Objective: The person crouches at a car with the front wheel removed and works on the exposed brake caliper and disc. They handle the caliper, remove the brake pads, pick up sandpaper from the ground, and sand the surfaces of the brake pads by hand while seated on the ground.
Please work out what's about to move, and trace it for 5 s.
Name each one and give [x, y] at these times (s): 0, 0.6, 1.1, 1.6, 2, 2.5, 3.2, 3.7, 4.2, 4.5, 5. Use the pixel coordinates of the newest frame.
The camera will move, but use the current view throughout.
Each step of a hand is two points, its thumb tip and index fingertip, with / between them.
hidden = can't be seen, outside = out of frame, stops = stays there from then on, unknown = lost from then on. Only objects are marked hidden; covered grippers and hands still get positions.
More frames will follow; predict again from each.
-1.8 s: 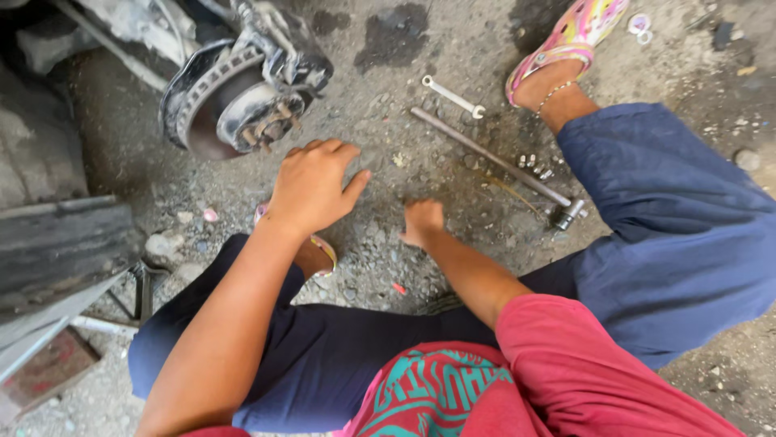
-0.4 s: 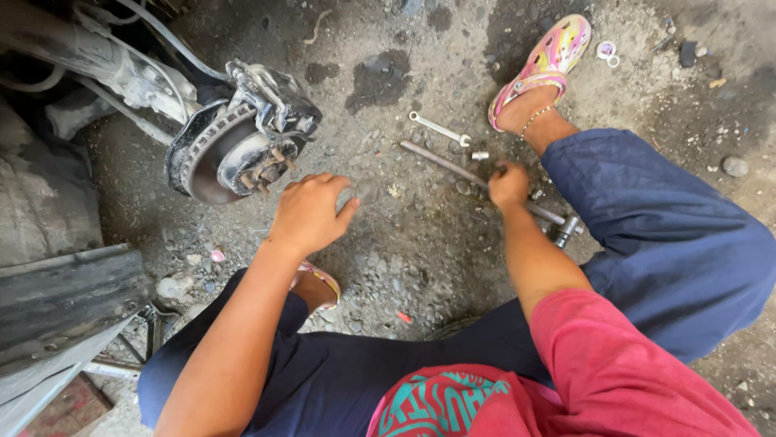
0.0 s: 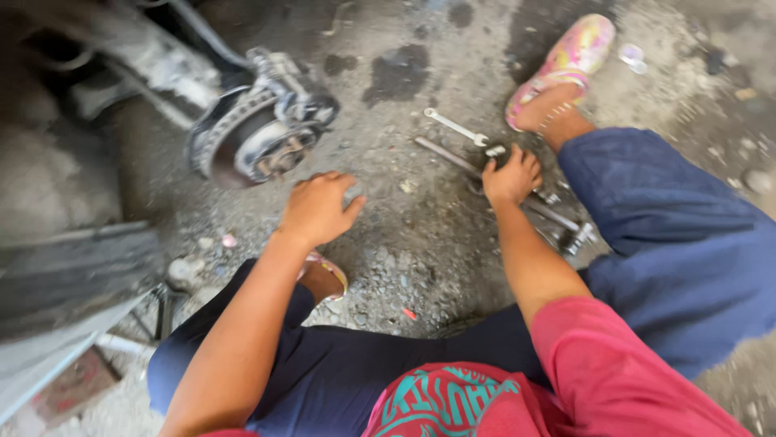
silver combination wrench: [456, 126] [456, 126] [456, 126] [456, 126] [456, 126] [456, 126] [335, 172] [215, 125] [196, 123] [198, 116] [229, 152]
grey brake caliper: [297, 87] [297, 87] [297, 87] [234, 124] [174, 138] [102, 132] stops
vented brake disc and hub: [255, 141] [255, 141] [255, 141] [190, 169] [127, 186] [117, 206] stops
left hand: [360, 200]/[351, 185] [255, 232]/[252, 228] [218, 230]/[207, 217] [189, 219]/[164, 196] [144, 184]/[107, 144] [118, 213]/[89, 182] [190, 291]/[186, 282] [190, 280]/[186, 271] [201, 270]/[199, 259] [218, 270]/[214, 258] [227, 282]/[222, 270]
right hand: [489, 155]/[516, 135] [289, 155]/[296, 155] [280, 100]/[279, 123] [233, 148]/[245, 149] [196, 164]/[208, 165] [229, 155]/[234, 148] [338, 170]/[342, 160] [234, 100]/[228, 119] [243, 94]/[218, 125] [238, 79]/[221, 118] [270, 131]/[249, 142]

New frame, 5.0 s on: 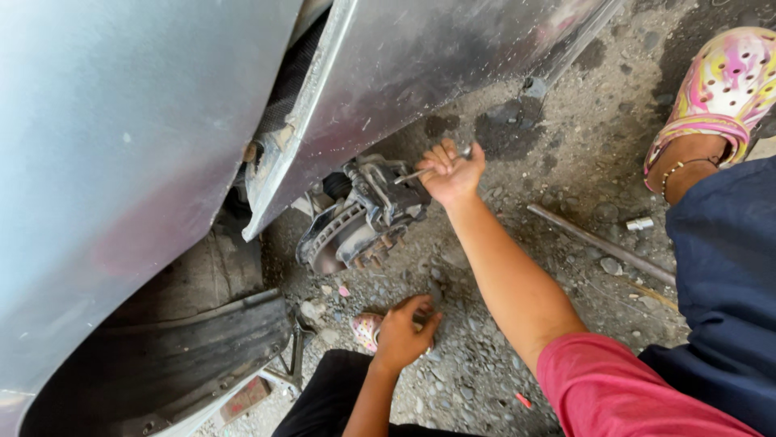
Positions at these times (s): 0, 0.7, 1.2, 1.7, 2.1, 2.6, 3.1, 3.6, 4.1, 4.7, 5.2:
silver combination wrench: [430, 168] [452, 170] [450, 142] [382, 239] [459, 186] [462, 183] [441, 145] [435, 194] [512, 206] [556, 212] [556, 212]
grey brake caliper: [388, 192] [388, 192] [388, 192] [388, 192] [407, 183] [404, 181] [331, 193] [296, 194] [297, 191] [316, 175] [301, 187]
left hand: [438, 315]/[429, 300] [452, 321]/[442, 304] [459, 314]/[450, 293] [375, 299]/[370, 291] [400, 298]/[387, 278] [392, 295]/[381, 272] [380, 276]/[332, 242] [352, 263]/[296, 221] [347, 253]/[331, 196] [353, 255]/[331, 187] [354, 252]/[326, 176]
right hand: [475, 138]/[454, 154] [495, 136]/[491, 146] [507, 68]/[483, 99] [365, 226]/[367, 226] [442, 187]/[450, 174] [438, 191]/[443, 165] [379, 190]/[376, 181] [357, 217]/[330, 180] [470, 160]/[459, 154] [460, 185]/[466, 178] [427, 184]/[425, 164]

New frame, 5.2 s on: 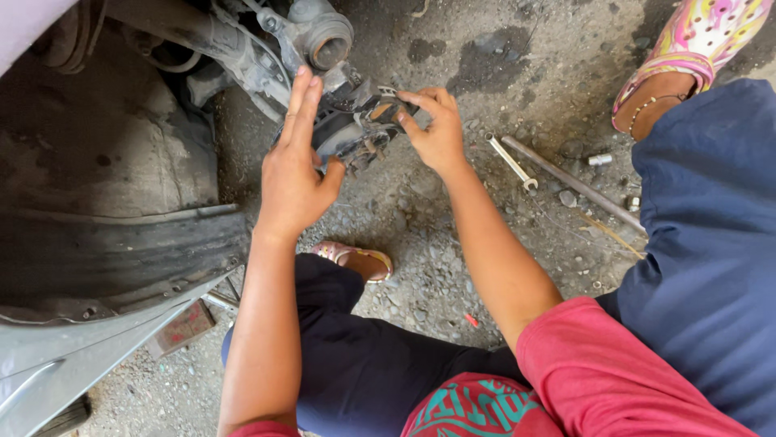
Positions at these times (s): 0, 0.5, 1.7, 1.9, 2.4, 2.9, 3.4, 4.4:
grey brake caliper: [315, 41] [315, 36] [319, 39] [320, 38] [323, 34] [325, 33] stops
left hand: [329, 168]/[309, 78] [316, 147]/[311, 77] [327, 154]/[312, 86] [327, 155]/[312, 87] [327, 152]/[315, 81] [331, 153]/[316, 80] stops
right hand: [401, 117]/[402, 95] [402, 104]/[401, 93] [400, 101]/[399, 95] [414, 91]/[414, 88] [377, 117]/[390, 119] [382, 117]/[391, 122] [377, 120]/[396, 127] [390, 116]/[395, 93]

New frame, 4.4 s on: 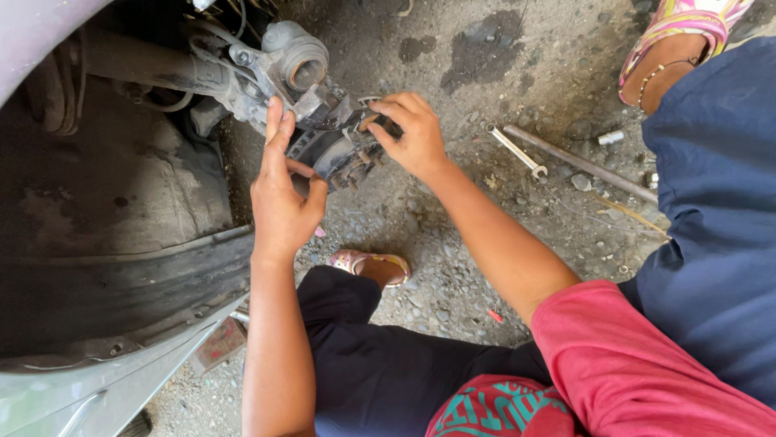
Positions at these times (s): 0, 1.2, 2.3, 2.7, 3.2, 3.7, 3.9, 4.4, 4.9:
grey brake caliper: [293, 63] [298, 56] [299, 53] [301, 57] [302, 55] [303, 54] [304, 54] [302, 55] [310, 64]
dark grey brake pad: [373, 124] [373, 124] [376, 116] [381, 121] [383, 121] [384, 121] [387, 119] [383, 122] [442, 204]
left hand: [314, 178]/[287, 111] [321, 174]/[294, 104] [325, 173]/[295, 100] [326, 176]/[298, 105] [325, 174]/[298, 103] [323, 174]/[298, 104] [323, 174]/[297, 104] [324, 173]/[298, 102] [331, 171]/[299, 106]
right hand: [372, 127]/[373, 105] [414, 114]/[413, 111] [372, 152]/[382, 96] [367, 146]/[382, 106] [371, 148]/[386, 107] [371, 147]/[387, 109] [384, 141]/[384, 101] [373, 144]/[398, 123] [463, 112]/[472, 115]

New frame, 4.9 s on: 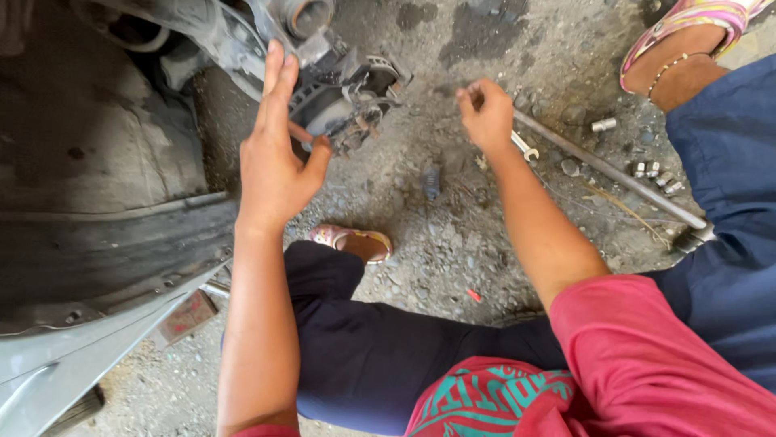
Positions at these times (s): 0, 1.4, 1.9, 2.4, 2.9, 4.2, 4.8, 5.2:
grey brake caliper: [299, 17] [305, 2] [305, 2] [305, 2] [305, 2] [282, 77] [306, 66] [322, 58]
dark grey brake pad: [432, 183] [423, 129] [365, 160] [379, 174] [521, 182] hidden hidden hidden
left hand: [317, 139]/[287, 62] [349, 159]/[340, 135] [354, 172]/[369, 162] [361, 182]/[375, 174] [386, 192]/[378, 169] [312, 113]/[266, 77] [306, 121]/[261, 84] [310, 126]/[265, 91]
right hand: [454, 90]/[463, 95] [427, 142]/[433, 131] [389, 203]/[394, 183] [407, 158]/[407, 160] [509, 172]/[525, 170] [344, 65]/[346, 78] [332, 55]/[325, 30] [342, 45]/[339, 24]

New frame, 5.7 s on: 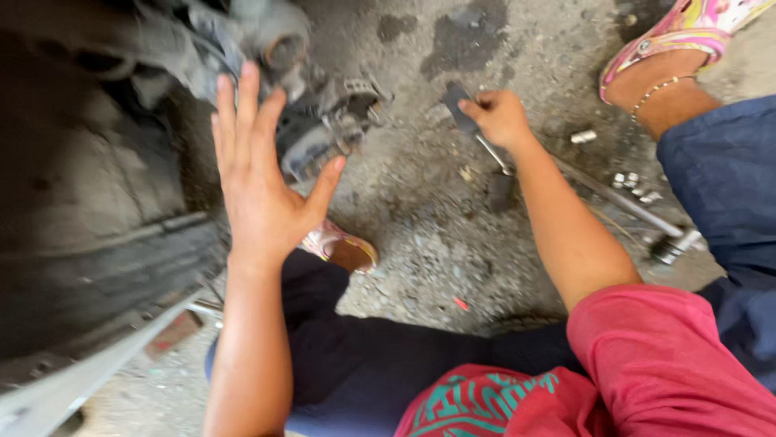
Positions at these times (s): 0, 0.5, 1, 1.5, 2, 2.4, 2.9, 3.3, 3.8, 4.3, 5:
dark grey brake pad: [500, 192] hidden hidden hidden hidden [499, 191] [511, 193] [499, 196] [504, 196] [510, 207] [510, 207]
brake pad with beige backing: [460, 107] [475, 176] [461, 183] [461, 184] [460, 181] [469, 191] stops
left hand: [336, 156]/[277, 93] [362, 219]/[329, 177] [375, 270]/[361, 228] [396, 268]/[384, 226] [397, 260]/[386, 219] [406, 260]/[395, 223] [402, 257]/[391, 223] [402, 251]/[392, 218] [402, 251]/[390, 220] [403, 256]/[392, 223] [436, 254]/[429, 225]
right hand: [455, 100]/[480, 116] [467, 174]/[480, 171] [451, 189]/[450, 177] [449, 190]/[446, 175] [455, 191]/[444, 175] [493, 192]/[520, 180] [488, 187]/[510, 177] [502, 176]/[498, 184] [502, 201]/[509, 184] [448, 293]/[454, 283] [666, 151]/[671, 140]

